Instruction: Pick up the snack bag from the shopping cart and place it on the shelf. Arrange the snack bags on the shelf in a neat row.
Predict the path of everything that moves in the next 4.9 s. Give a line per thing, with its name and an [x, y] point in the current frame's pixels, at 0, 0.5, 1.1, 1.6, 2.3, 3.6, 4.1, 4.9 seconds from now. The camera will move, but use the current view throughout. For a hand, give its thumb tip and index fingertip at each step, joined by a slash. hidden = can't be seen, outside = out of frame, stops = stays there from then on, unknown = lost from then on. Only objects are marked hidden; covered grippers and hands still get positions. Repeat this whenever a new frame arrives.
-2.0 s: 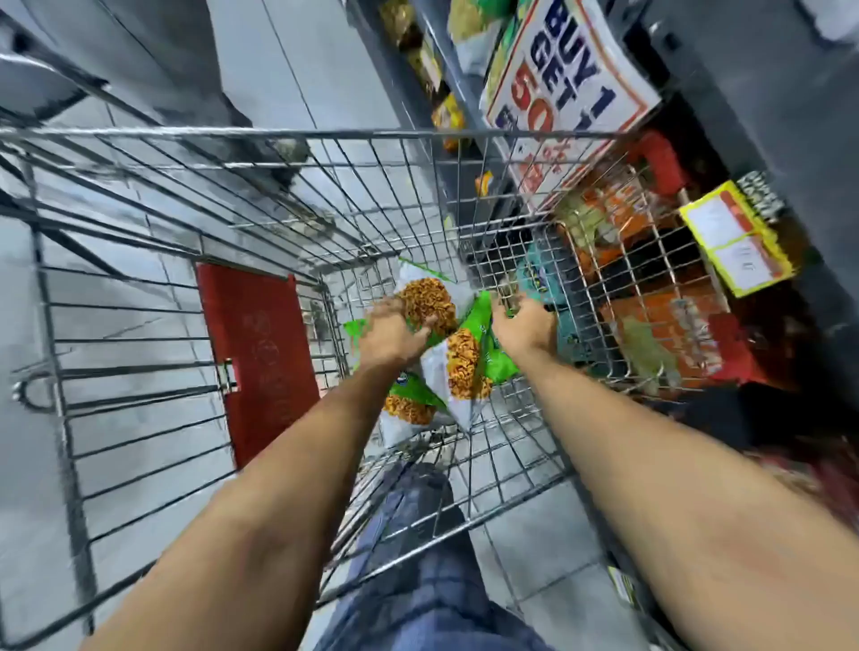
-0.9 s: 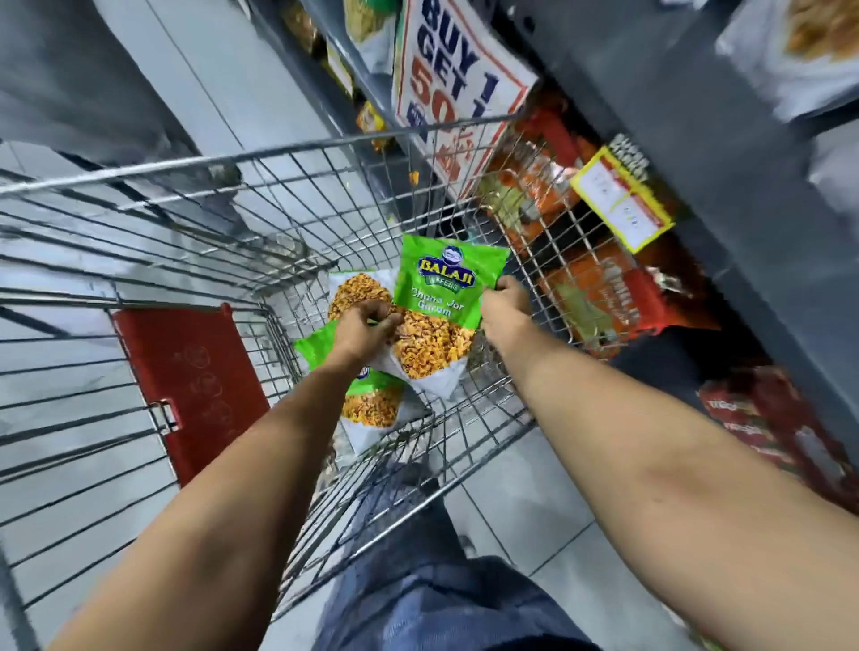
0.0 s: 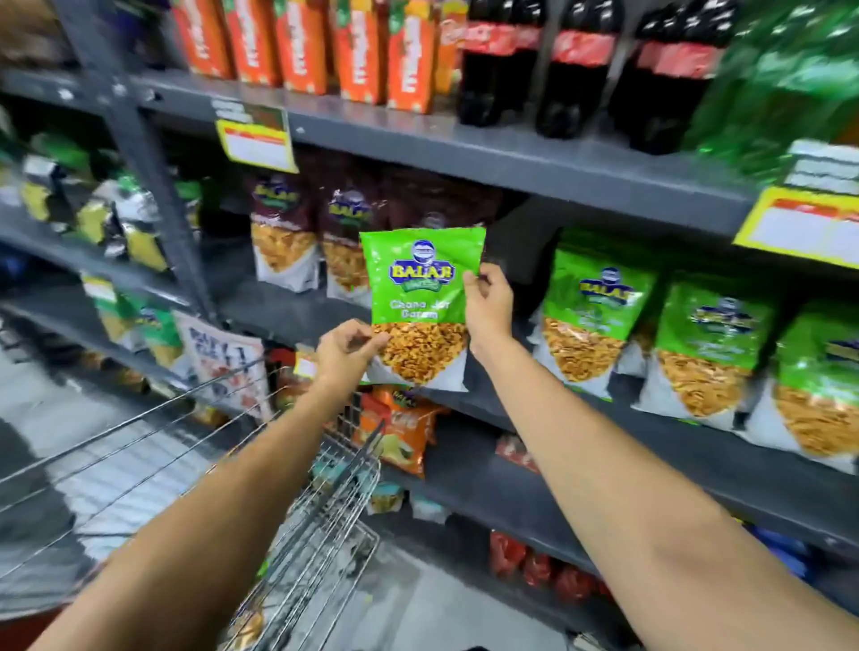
green Balaji snack bag: [421, 307] [560, 324] [565, 341] [549, 337] stops
green Balaji snack bag: [203, 547] [203, 547] [203, 547] [203, 547] [203, 547] [209, 529] [214, 428] [657, 336]
left hand: [385, 339]/[374, 344] [521, 341]/[510, 343] [529, 348]/[508, 329] [343, 368]/[310, 311] [141, 507]/[67, 512] [183, 534]/[183, 551] [172, 449]/[187, 431] [617, 315]/[610, 314]
right hand: [463, 272]/[463, 274] [612, 302]/[620, 295] [609, 306]/[631, 299] [384, 303]/[375, 254] [177, 429]/[167, 399] [227, 506]/[241, 495] [280, 426]/[264, 424] [675, 320]/[679, 338]

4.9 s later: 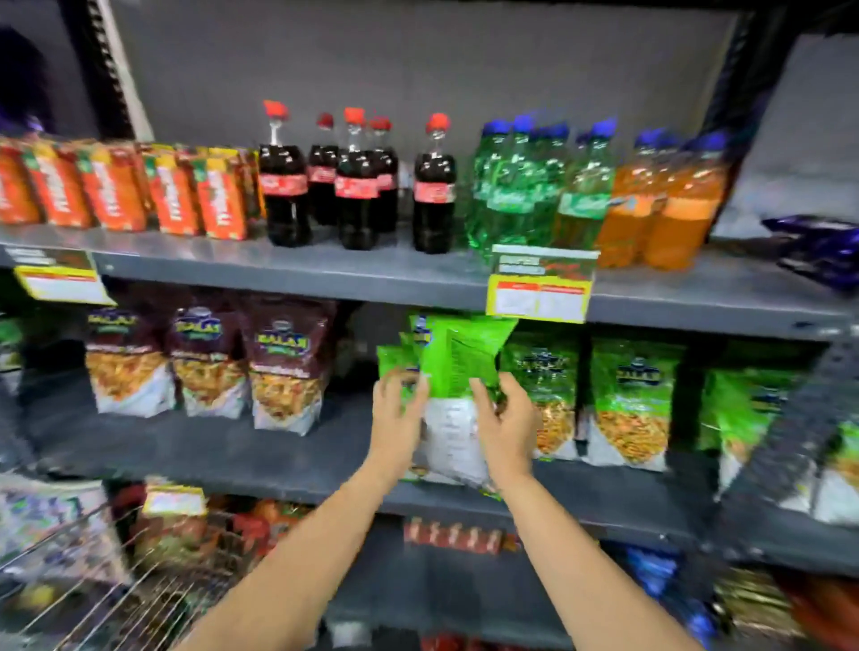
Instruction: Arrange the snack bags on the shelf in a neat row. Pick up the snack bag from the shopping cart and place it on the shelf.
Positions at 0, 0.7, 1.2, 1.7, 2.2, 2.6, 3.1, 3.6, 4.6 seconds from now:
green Balaji snack bag: [458, 397] [520, 412] [514, 428] [501, 422] stops
green Balaji snack bag: outside outside outside outside outside outside outside outside [87, 512]
left hand: [427, 385]/[428, 385] [494, 450]/[480, 424] [476, 464]/[469, 447] [464, 453]/[452, 432] [352, 450]/[330, 408] [51, 602]/outside outside outside [85, 555]/[67, 543]
right hand: [473, 380]/[481, 394] [521, 403]/[542, 394] [536, 435]/[551, 429] [518, 433]/[531, 430] [401, 401]/[427, 364] [92, 498]/[114, 438] outside outside [127, 513]/[141, 503]

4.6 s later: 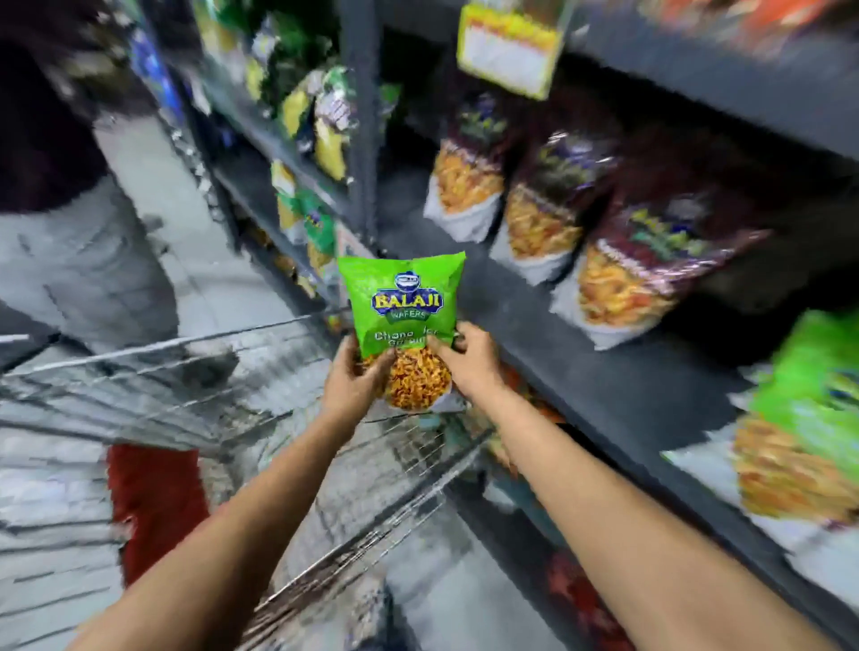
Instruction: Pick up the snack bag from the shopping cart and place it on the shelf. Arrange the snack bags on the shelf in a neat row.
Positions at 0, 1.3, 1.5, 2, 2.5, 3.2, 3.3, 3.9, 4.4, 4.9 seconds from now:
green Balaji snack bag: [408, 333] outside outside outside outside outside outside outside outside outside
left hand: [389, 361]/[380, 342] outside outside outside outside outside outside outside outside outside/[853, 531]
right hand: [426, 343]/[434, 338] outside outside outside outside outside outside outside outside outside

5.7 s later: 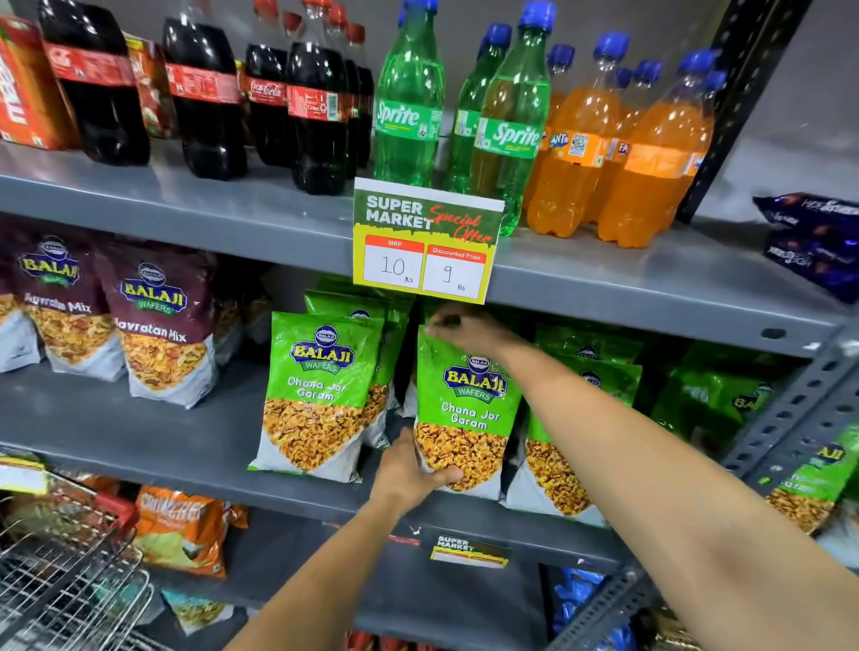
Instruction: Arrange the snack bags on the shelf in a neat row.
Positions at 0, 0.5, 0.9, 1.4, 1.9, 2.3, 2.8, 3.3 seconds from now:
green Balaji snack bag: [315, 396] [315, 396] [315, 396] [318, 393] [353, 399] [348, 400] stops
left hand: [468, 470]/[408, 432] [446, 491]/[493, 471] [442, 501]/[462, 455] [295, 444]/[252, 400] [331, 458]/[314, 412] [324, 471]/[306, 420] [323, 472]/[308, 425] [318, 470]/[302, 428]
right hand: [424, 331]/[429, 328] [523, 353]/[528, 344] [485, 326]/[493, 323] [324, 434]/[378, 398] [363, 457]/[392, 427] [380, 316]/[396, 318] [314, 318]/[329, 300] [308, 319]/[321, 305]

